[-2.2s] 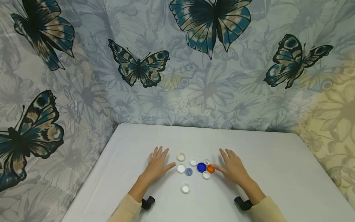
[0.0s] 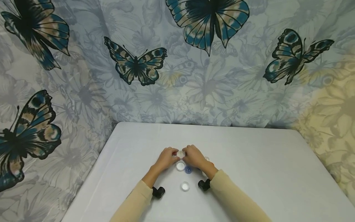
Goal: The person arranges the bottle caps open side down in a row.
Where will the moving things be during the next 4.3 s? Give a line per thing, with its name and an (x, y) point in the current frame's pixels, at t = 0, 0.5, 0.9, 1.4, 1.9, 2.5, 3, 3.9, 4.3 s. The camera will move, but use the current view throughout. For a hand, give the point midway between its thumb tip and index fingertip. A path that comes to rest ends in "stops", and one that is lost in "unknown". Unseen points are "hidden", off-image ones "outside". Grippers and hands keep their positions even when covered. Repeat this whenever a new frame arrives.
off-white bottle cap: (181, 154) (182, 153) (187, 155) (189, 156) (189, 154) (189, 156) (187, 156) (169, 147) (162, 143)
left hand: (184, 155) (186, 155) (190, 156) (193, 156) (191, 155) (193, 157) (191, 158) (173, 149) (165, 144)
right hand: (188, 156) (189, 155) (194, 156) (197, 158) (198, 156) (197, 158) (194, 158) (176, 149) (168, 145)

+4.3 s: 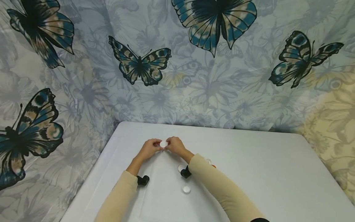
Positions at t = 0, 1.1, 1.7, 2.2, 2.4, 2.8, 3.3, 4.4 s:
white bottle cap: (181, 168) (181, 168) (181, 168) (181, 168) (182, 168) (182, 167) (185, 163) (191, 160)
left hand: (167, 145) (169, 141) (187, 156) (186, 169) (186, 169) (185, 169) (189, 164) (194, 159)
right hand: (170, 146) (175, 138) (188, 154) (188, 169) (188, 171) (188, 170) (191, 165) (198, 162)

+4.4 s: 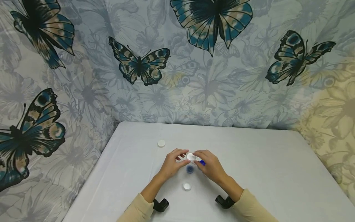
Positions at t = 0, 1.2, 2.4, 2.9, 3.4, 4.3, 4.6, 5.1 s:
white bottle cap: (191, 157) (193, 157) (193, 158) (192, 159) (192, 158) (185, 149) (179, 146) (172, 141)
left hand: (194, 157) (195, 156) (196, 160) (196, 160) (195, 159) (188, 150) (183, 147) (175, 144)
right hand: (198, 159) (200, 157) (200, 160) (199, 161) (198, 160) (190, 151) (185, 147) (178, 143)

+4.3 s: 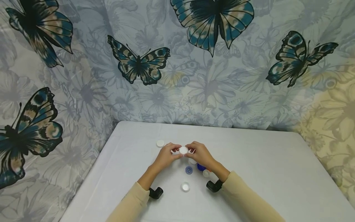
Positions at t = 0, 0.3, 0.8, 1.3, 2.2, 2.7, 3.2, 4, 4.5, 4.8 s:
white bottle cap: (184, 150) (178, 146) (171, 142) (168, 142) stops
small white bottle cap: (185, 187) (185, 187) (185, 187) (185, 187) (185, 187) (185, 187) (185, 187) (187, 186) (189, 176) (192, 166)
left hand: (187, 151) (182, 148) (175, 144) (172, 144) (175, 146) (183, 163) (190, 183) (190, 189) (193, 179) (196, 168)
right hand: (189, 152) (184, 148) (177, 144) (174, 144) (179, 140) (189, 154) (194, 181) (193, 189) (196, 178) (198, 169)

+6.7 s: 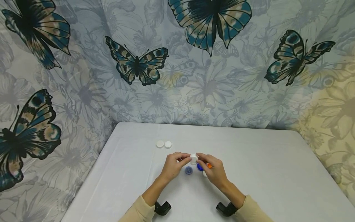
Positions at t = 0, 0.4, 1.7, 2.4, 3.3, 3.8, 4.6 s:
small white bottle cap: (194, 158) (193, 160) (194, 160) (194, 158) (187, 146) (179, 141) (175, 142)
left hand: (196, 158) (196, 157) (198, 161) (198, 160) (191, 148) (183, 142) (179, 144)
right hand: (202, 160) (200, 162) (200, 163) (200, 160) (192, 148) (185, 142) (181, 145)

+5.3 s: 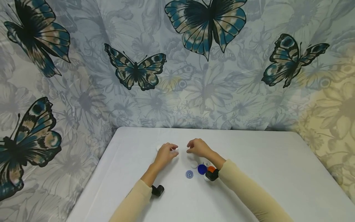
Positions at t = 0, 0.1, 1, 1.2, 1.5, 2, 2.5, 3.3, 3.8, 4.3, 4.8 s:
left hand: (183, 151) (186, 154) (199, 167) (198, 167) (198, 165) (198, 161) (200, 161) (198, 159) (198, 158) (198, 158) (199, 161)
right hand: (192, 151) (195, 155) (199, 169) (199, 169) (199, 166) (199, 162) stops

